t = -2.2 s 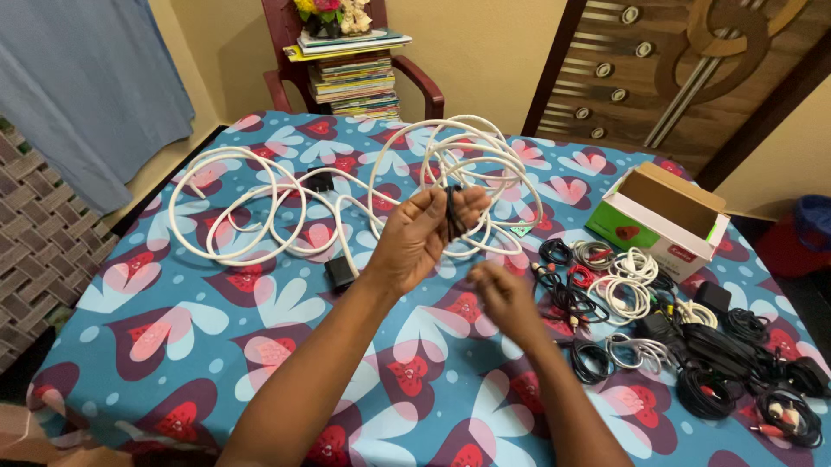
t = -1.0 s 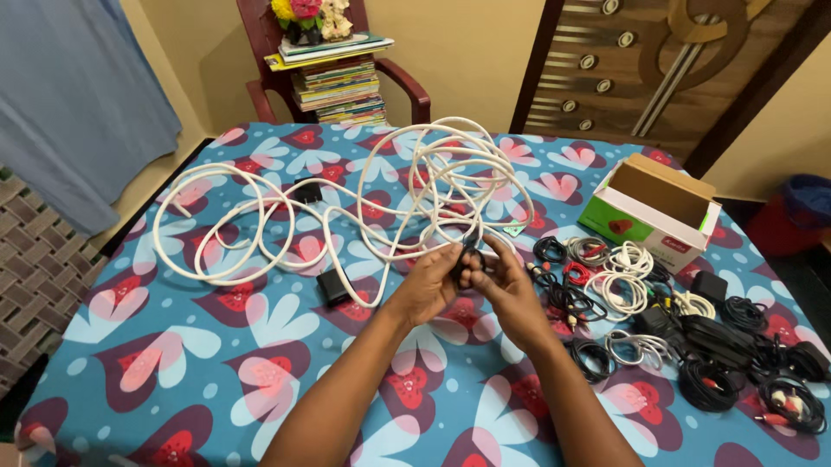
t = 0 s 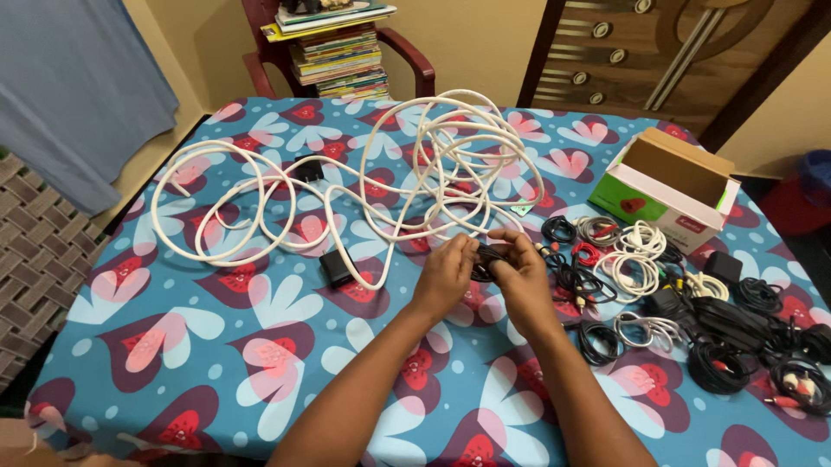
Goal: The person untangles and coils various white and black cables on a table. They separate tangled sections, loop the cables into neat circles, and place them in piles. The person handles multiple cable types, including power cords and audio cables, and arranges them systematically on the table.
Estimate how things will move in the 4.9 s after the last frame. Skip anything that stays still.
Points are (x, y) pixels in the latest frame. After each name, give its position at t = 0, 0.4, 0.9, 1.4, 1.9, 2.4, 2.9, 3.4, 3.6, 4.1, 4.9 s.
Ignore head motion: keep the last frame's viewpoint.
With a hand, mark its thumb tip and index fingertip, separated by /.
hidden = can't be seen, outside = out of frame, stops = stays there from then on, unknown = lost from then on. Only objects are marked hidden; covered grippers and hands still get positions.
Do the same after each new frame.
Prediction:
small black coiled cable: (484, 263) (481, 263) (478, 264) (476, 269) (476, 267) (463, 254) (475, 259) (481, 265) (479, 260) (500, 274) (664, 386)
left hand: (475, 244)/(468, 250) (469, 241)/(465, 254) (473, 242)/(466, 249) (467, 245)/(462, 253) (481, 250)/(468, 253) (447, 229)/(454, 238) (463, 239)/(460, 242) (470, 240)/(463, 251) (469, 239)/(467, 247) (491, 271)/(494, 258) (642, 369)/(633, 366)
right hand: (493, 263)/(491, 236) (483, 270)/(481, 240) (479, 269)/(477, 252) (526, 238)/(514, 247) (481, 260)/(476, 240) (484, 263)/(479, 249) (482, 265)/(472, 251) (483, 272)/(478, 249) (489, 268)/(487, 246) (506, 270)/(501, 252) (673, 383)/(677, 360)

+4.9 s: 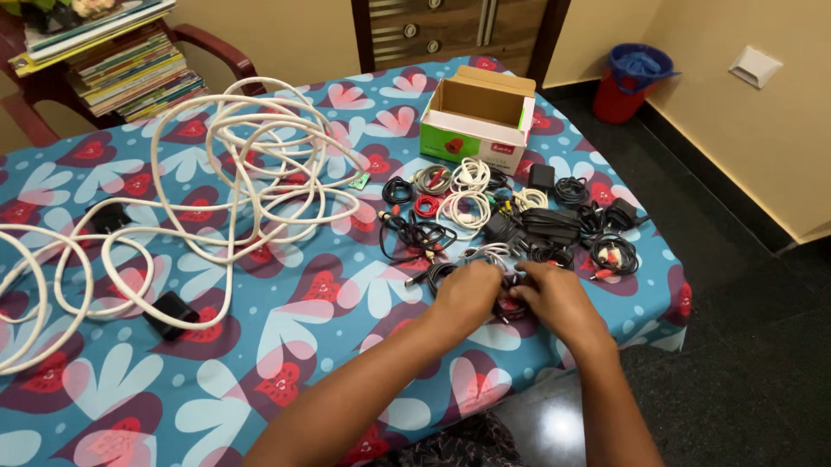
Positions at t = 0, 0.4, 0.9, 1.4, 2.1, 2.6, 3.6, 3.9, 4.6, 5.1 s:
small black coiled cable: (512, 298) (447, 293) stops
black power adapter: (170, 315) (170, 315) (170, 315) (170, 315) (170, 301) (404, 176) (419, 164) hidden hidden hidden
long thick white cable: (236, 192) (236, 192) (269, 193) (277, 155) (264, 159) stops
left hand: (495, 290)/(489, 290) (404, 257)/(399, 250) (263, 276)/(250, 268) (92, 256)/(87, 248) (197, 306)/(166, 275) (412, 205)/(397, 144) (420, 176)/(414, 159) (381, 103)/(388, 93) (89, 226)/(93, 221) (121, 214)/(112, 199)
right hand: (519, 293)/(519, 271) (531, 257)/(534, 243) (262, 258)/(258, 243) (319, 194)/(303, 193) (189, 266)/(181, 258) (416, 177)/(418, 146) (447, 167)/(428, 160) (419, 98)/(400, 87) (130, 176)/(120, 176) (114, 217)/(143, 203)

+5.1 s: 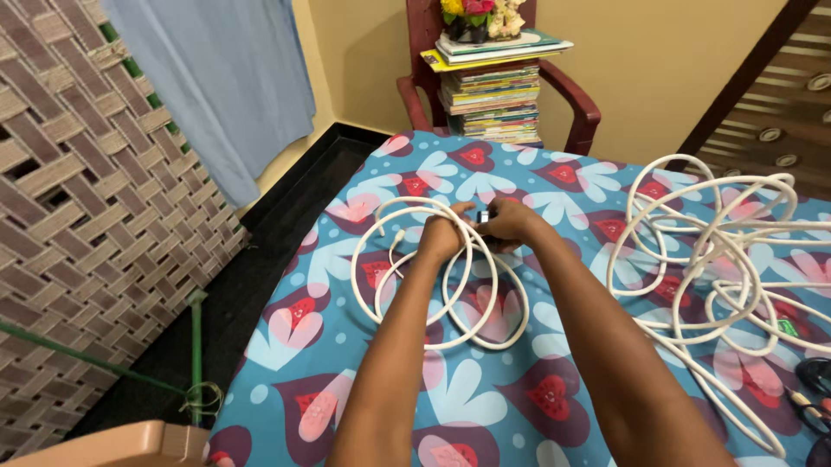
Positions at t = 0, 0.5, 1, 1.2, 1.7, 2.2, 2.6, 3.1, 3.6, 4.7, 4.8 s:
black power adapter: (486, 223) (538, 187) outside outside outside outside (786, 421) stops
left hand: (479, 227)/(476, 210) (452, 253)/(445, 252) outside outside (767, 448)/(763, 423) (741, 400)/(736, 385) outside/(795, 394) outside outside outside outside
right hand: (473, 227)/(491, 222) (534, 191)/(549, 163) outside outside outside outside outside outside outside outside outside

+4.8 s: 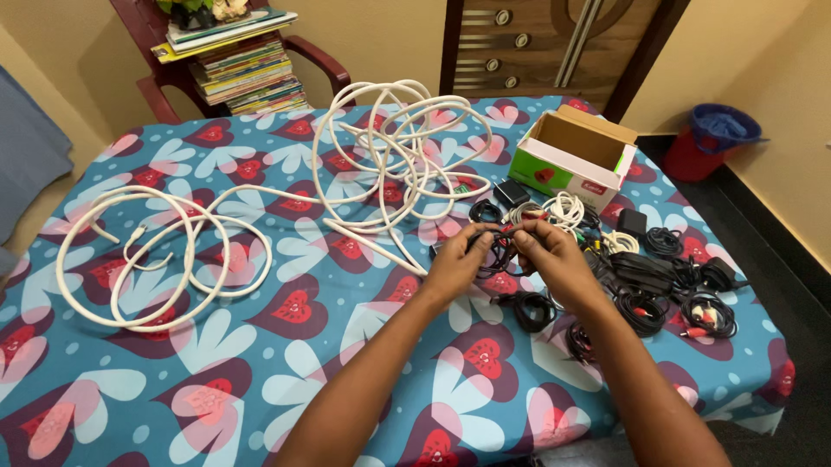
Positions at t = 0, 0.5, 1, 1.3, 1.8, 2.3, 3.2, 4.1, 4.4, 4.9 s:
black audio cable with red and white plugs: (496, 250) (487, 242) (484, 239) (487, 242) (484, 251) (484, 245) (487, 254) (477, 259) (480, 270) (474, 262)
left hand: (492, 237)/(499, 230) (477, 228)/(480, 222) (496, 251)/(484, 217) (473, 235)/(474, 211) (469, 227)/(488, 221) (493, 244)/(492, 216) (473, 243)/(490, 218) (470, 228)/(492, 229) (484, 246)/(501, 242) (483, 238)/(490, 236)
right hand: (518, 234)/(510, 236) (517, 240)/(513, 226) (504, 244)/(499, 234) (531, 232)/(519, 228) (501, 254)/(503, 241) (506, 250)/(501, 232) (521, 256)/(514, 250) (530, 230)/(527, 228) (517, 237)/(518, 229) (499, 240)/(502, 228)

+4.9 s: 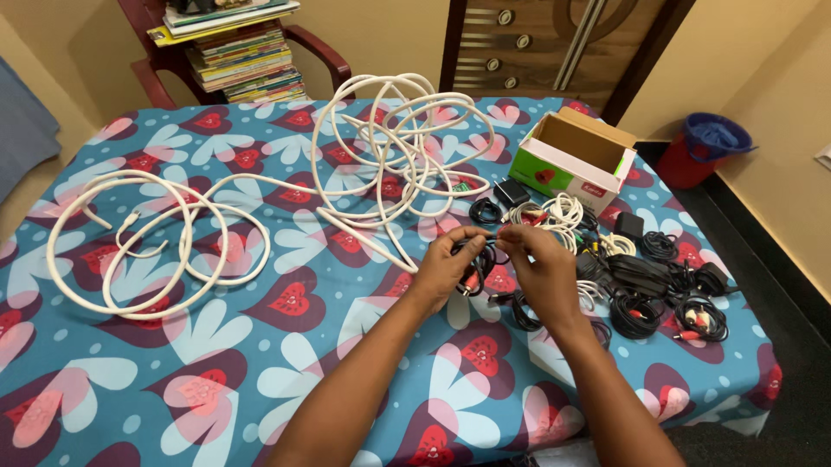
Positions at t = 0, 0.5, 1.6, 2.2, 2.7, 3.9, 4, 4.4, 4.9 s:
black audio cable with red and white plugs: (475, 263) (479, 263) (480, 260) (482, 254) (482, 257) (497, 264) (496, 264) (493, 255) (508, 266)
left hand: (484, 240)/(491, 238) (482, 244)/(479, 248) (479, 236)/(485, 229) (474, 232)/(492, 226) (480, 245)/(490, 225) (493, 267)/(500, 249) (489, 261)/(496, 244) (489, 254)/(482, 227) (495, 276)/(502, 243)
right hand: (501, 242)/(505, 231) (501, 249)/(499, 245) (526, 232)/(528, 224) (507, 265)/(487, 238) (514, 259)/(499, 236) (501, 252)/(505, 246) (509, 246)/(505, 243) (498, 258)/(500, 237) (523, 250)/(531, 233)

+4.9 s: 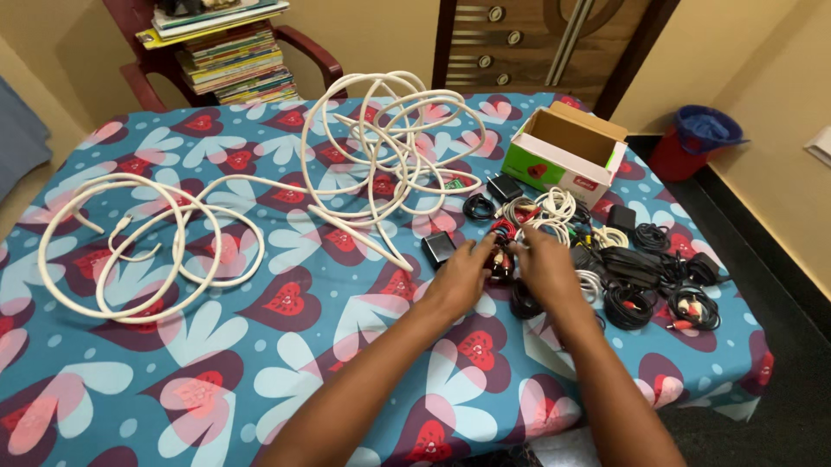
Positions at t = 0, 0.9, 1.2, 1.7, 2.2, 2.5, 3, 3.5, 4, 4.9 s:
black audio cable with red and white plugs: (500, 259) (484, 266) stops
long thick white cable: (352, 173) (324, 198) (327, 190) (295, 192) (295, 187) (284, 185) stops
short thin white USB cable: (122, 248) (122, 248) (122, 248) (122, 248) (122, 248) (124, 256) (208, 240) (334, 235) (319, 237) (330, 249)
left hand: (487, 270)/(493, 237) (276, 283)/(260, 275) (242, 262)/(228, 244) (252, 246)/(263, 216) (147, 232)/(149, 225) (150, 259)/(156, 255) (256, 221)/(258, 217) (339, 214)/(360, 219) (317, 223)/(336, 224) (334, 228)/(350, 231)
right hand: (514, 243)/(522, 226) (353, 269)/(341, 256) (379, 217)/(383, 188) (371, 182)/(368, 186) (362, 214)/(364, 195) (285, 238)/(272, 207) (283, 237)/(272, 214) (377, 247)/(364, 231) (379, 267)/(353, 248) (367, 267)/(359, 256)

